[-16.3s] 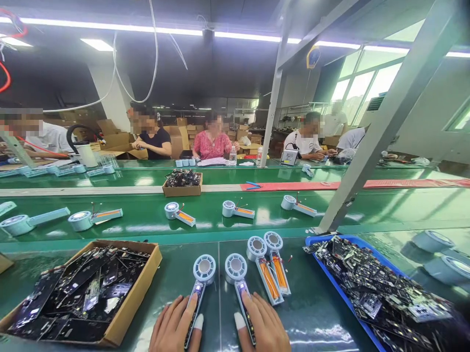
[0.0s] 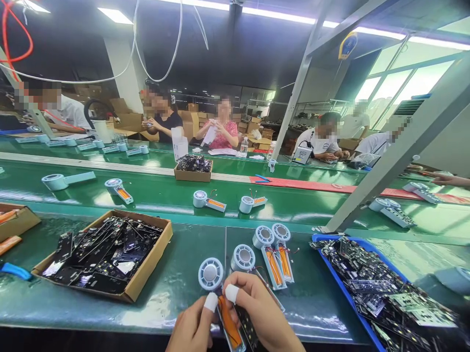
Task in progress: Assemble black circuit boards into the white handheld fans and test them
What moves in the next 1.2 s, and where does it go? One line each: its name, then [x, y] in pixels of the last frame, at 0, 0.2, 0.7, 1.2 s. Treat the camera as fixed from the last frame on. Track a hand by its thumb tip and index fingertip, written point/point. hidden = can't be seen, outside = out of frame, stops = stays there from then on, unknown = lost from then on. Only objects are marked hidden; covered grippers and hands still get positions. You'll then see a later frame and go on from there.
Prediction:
narrow black circuit board: [248, 329] [247, 329] [243, 323] [248, 297]
left hand: [215, 297]/[218, 320] [219, 297]/[226, 302] [221, 304]/[223, 285] [213, 295]/[213, 281]
right hand: [223, 288]/[226, 297] [228, 297]/[228, 304] [240, 285]/[238, 293] [242, 299]/[238, 284]

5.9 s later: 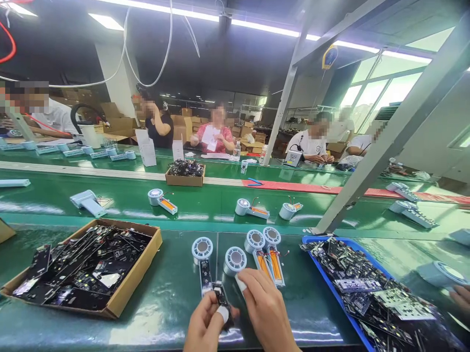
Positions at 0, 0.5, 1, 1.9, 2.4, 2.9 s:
pale blue-white handheld fan: [239, 274] [234, 301] [232, 299] [230, 292] [231, 298] [231, 296]
narrow black circuit board: [222, 304] hidden hidden hidden [212, 319] [213, 318]
right hand: [251, 284]/[236, 279] [236, 308]/[227, 307] [242, 315]/[226, 300] [234, 311]/[219, 313] [234, 312]/[220, 316] [233, 311]/[218, 311]

